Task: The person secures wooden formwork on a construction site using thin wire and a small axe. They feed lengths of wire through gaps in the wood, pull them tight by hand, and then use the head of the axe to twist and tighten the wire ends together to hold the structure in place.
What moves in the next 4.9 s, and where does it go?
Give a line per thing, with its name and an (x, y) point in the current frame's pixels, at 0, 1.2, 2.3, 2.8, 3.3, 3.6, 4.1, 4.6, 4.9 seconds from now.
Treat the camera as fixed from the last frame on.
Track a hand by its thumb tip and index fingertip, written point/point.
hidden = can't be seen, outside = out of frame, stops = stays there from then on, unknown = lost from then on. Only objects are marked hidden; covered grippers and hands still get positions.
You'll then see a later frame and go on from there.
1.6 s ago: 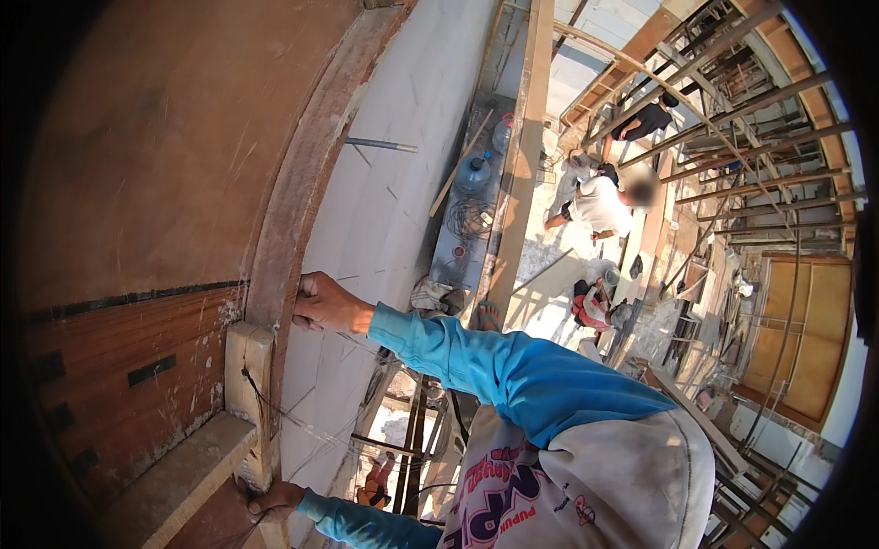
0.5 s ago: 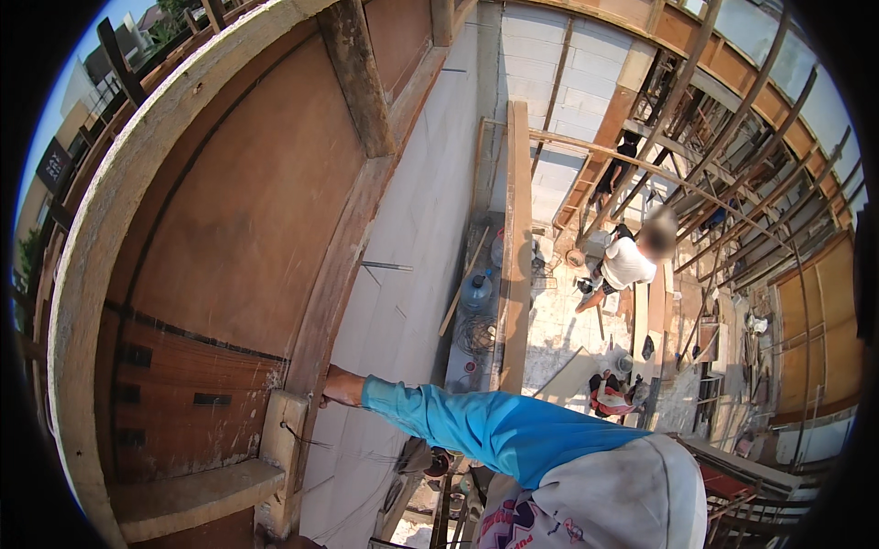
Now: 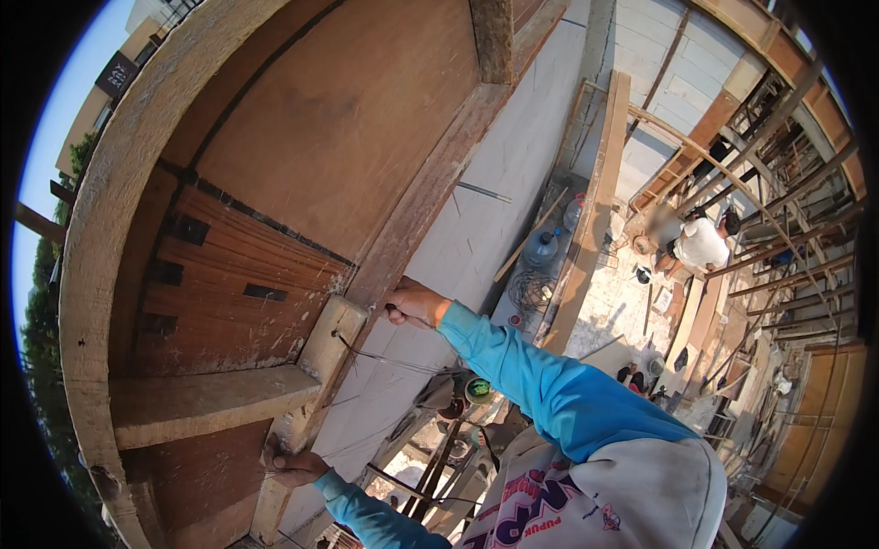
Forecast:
twisted tie wire: (364, 353) (394, 318) (388, 302) (389, 300) (389, 313) (391, 304) (375, 316) (361, 321) (374, 321)
right hand: (375, 297)/(373, 303) (452, 301)/(442, 292) (395, 305)/(395, 306) (394, 293)/(393, 298) (392, 307)/(384, 312) (389, 302)/(383, 298) (384, 306)/(377, 302) (381, 309)/(371, 301) (388, 303)/(381, 299)

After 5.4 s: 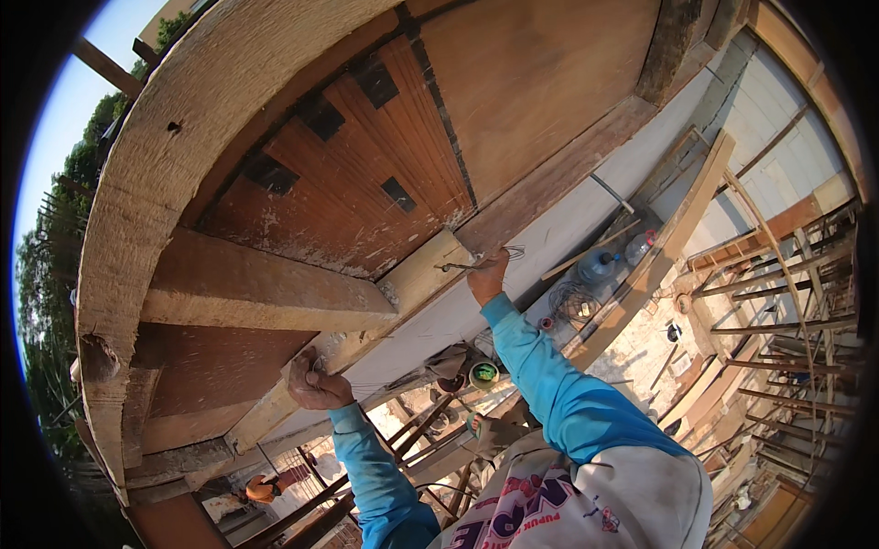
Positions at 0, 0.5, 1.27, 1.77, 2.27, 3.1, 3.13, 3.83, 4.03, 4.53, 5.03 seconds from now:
small axe with wooden handle: hidden hidden (92, 421) (92, 421) (92, 421) (92, 421) (92, 421) (101, 455) (106, 453) (314, 488) (554, 376)
twisted tie wire: (474, 265) (471, 261) (514, 220) (520, 204) (510, 211) (449, 279) stops
loose length of thin wire: hidden hidden (352, 327) (343, 328) (333, 348) (341, 344) (342, 343) hidden hidden hidden hidden
left hand: (312, 374)/(306, 361) (310, 373)/(307, 356) (321, 352)/(316, 345) (321, 347)/(319, 342) (316, 360)/(316, 352) (328, 352)/(323, 348) (329, 353)/(324, 348) (294, 412)/(299, 395) (269, 396)/(276, 376) (262, 385)/(276, 365) (265, 384)/(280, 368)
right hand: (468, 253)/(470, 243) (478, 251)/(477, 244) (491, 233)/(490, 231) (492, 221)/(492, 213) (487, 228)/(488, 215) (590, 284)/(585, 250) (576, 320)/(567, 271) (104, 431)/(84, 404) (116, 446)/(94, 419) (355, 548)/(361, 502) (513, 408)/(517, 398)

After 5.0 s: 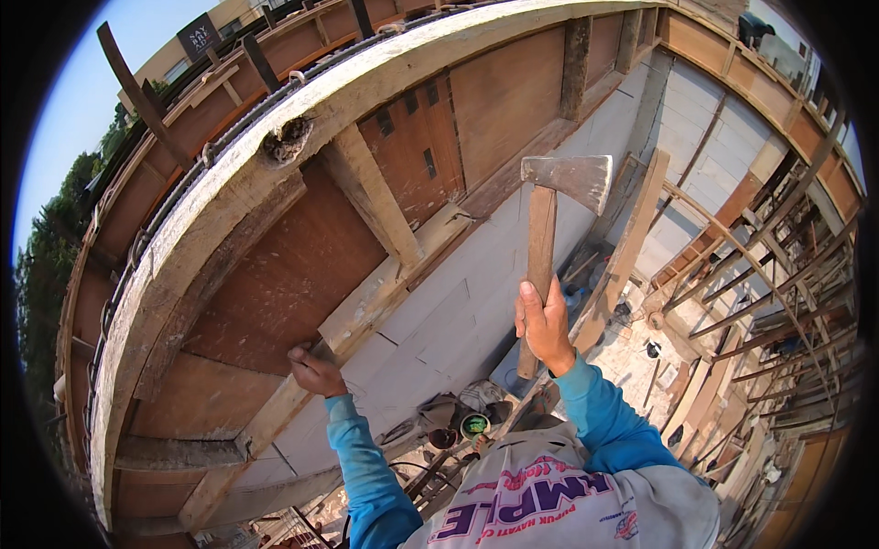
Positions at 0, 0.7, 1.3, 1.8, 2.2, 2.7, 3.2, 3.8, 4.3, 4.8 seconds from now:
small axe with wooden handle: (543, 247) (528, 248) (553, 245) (487, 264) (489, 268) (493, 265) (548, 247) (478, 265) (523, 262) (498, 261)
right hand: (523, 286)/(524, 292) (524, 278)/(526, 289) (528, 271)/(526, 279) (488, 297)/(493, 305) (488, 296)/(492, 304) (477, 295)/(481, 306) (523, 266)/(516, 278) (473, 299)/(483, 307) (495, 296)/(497, 296) (488, 300)/(503, 301)

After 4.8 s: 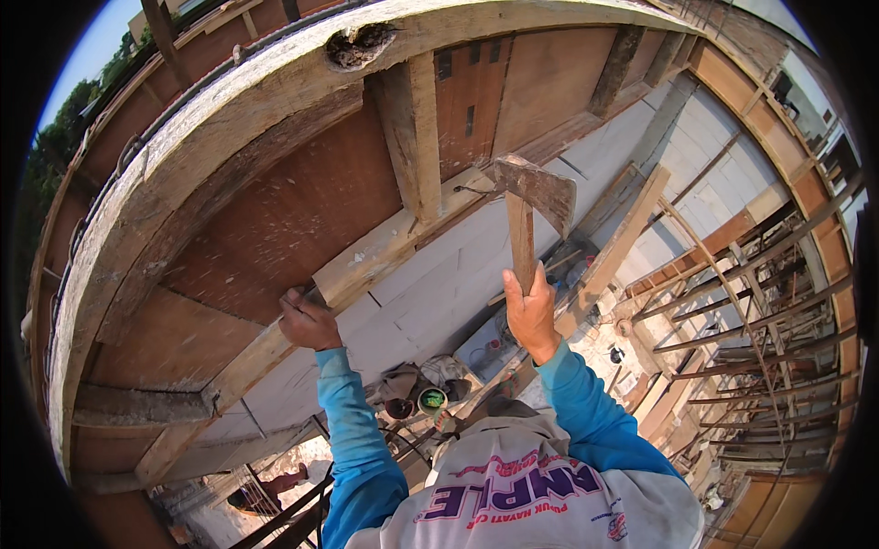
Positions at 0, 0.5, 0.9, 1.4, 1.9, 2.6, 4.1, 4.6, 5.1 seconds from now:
small axe with wooden handle: (522, 233) (489, 228) (520, 187) (520, 172) (506, 198) (565, 286) (682, 150) (582, 257) (523, 313)
left hand: (295, 290)/(302, 289) (299, 286)/(307, 287) (296, 286)/(303, 286) (290, 296)/(295, 295) (289, 295)/(292, 294) (277, 299)/(275, 298) (258, 318)/(259, 315) (284, 303)/(293, 300) (281, 310)/(303, 298)
right hand: (504, 271)/(516, 276) (496, 265)/(509, 267) (497, 216)/(511, 214) (497, 195)/(504, 198) (479, 209)/(479, 213) (554, 304)/(557, 307) (686, 164)/(680, 174) (580, 271)/(577, 271) (521, 328)/(527, 325)

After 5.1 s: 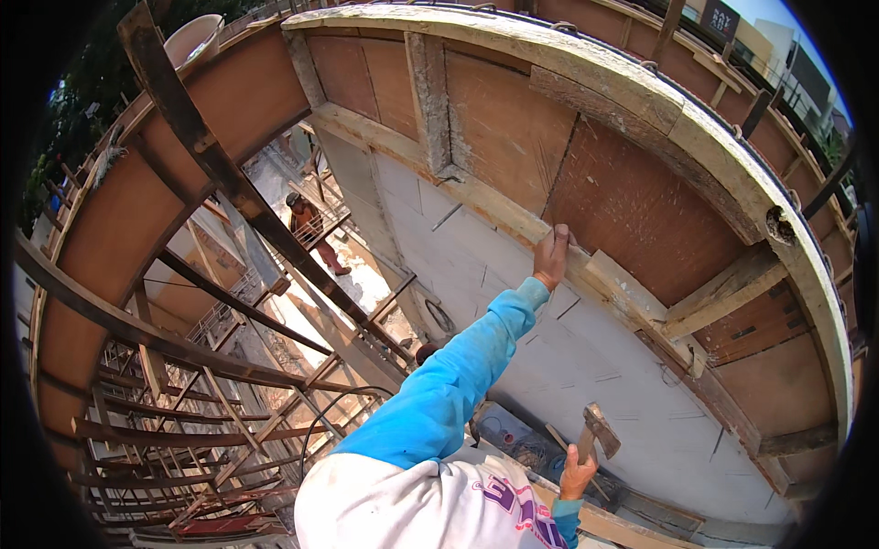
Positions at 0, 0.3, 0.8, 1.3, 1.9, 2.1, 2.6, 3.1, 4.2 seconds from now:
small axe with wooden handle: (588, 443) (537, 389) (371, 330) (293, 342) (234, 363) (214, 342) (227, 315) (257, 282) (268, 281)
left hand: (563, 227)/(572, 244) (463, 290)/(481, 313) (352, 334)/(372, 341) (306, 347)/(302, 334) (239, 351)/(238, 356) (215, 328)/(218, 333) (225, 303)/(230, 307) (251, 272)/(255, 276) (251, 267)/(253, 273)
right hand: (575, 446)/(576, 451) (520, 400)/(525, 409) (386, 331)/(394, 326) (302, 343)/(313, 330) (329, 295)/(335, 293) (287, 187)/(289, 192) (260, 152)/(256, 155) (282, 168)/(278, 171) (176, 52)/(177, 50)

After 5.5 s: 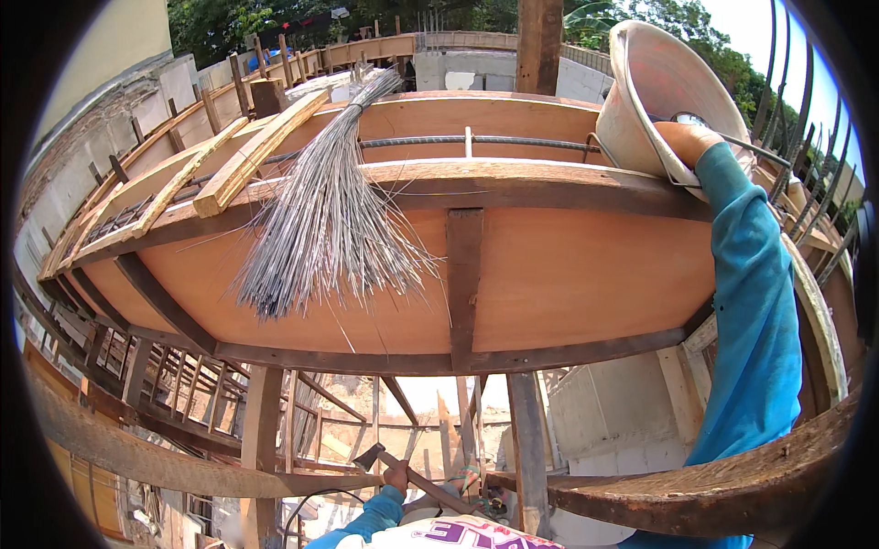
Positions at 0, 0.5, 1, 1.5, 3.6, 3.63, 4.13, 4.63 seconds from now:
small axe with wooden handle: (408, 476) (412, 470) (413, 474) (420, 474) (430, 479) (437, 478) (444, 501) (429, 490)
steel nail: hidden hidden hidden hidden hidden hidden (659, 501) outside
left hand: (407, 459)/(409, 467) (414, 458)/(416, 464) (408, 457)/(413, 463) (417, 460)/(422, 468) (436, 465)/(436, 474) (441, 466)/(440, 475) (453, 490)/(452, 498) (442, 483)/(441, 490)
right hand: (652, 145)/(645, 151) (669, 142)/(662, 146) (686, 129)/(683, 125) (683, 125)/(673, 124) (718, 397)/(747, 355) (719, 410)/(747, 374) (650, 509)/(668, 481) outside

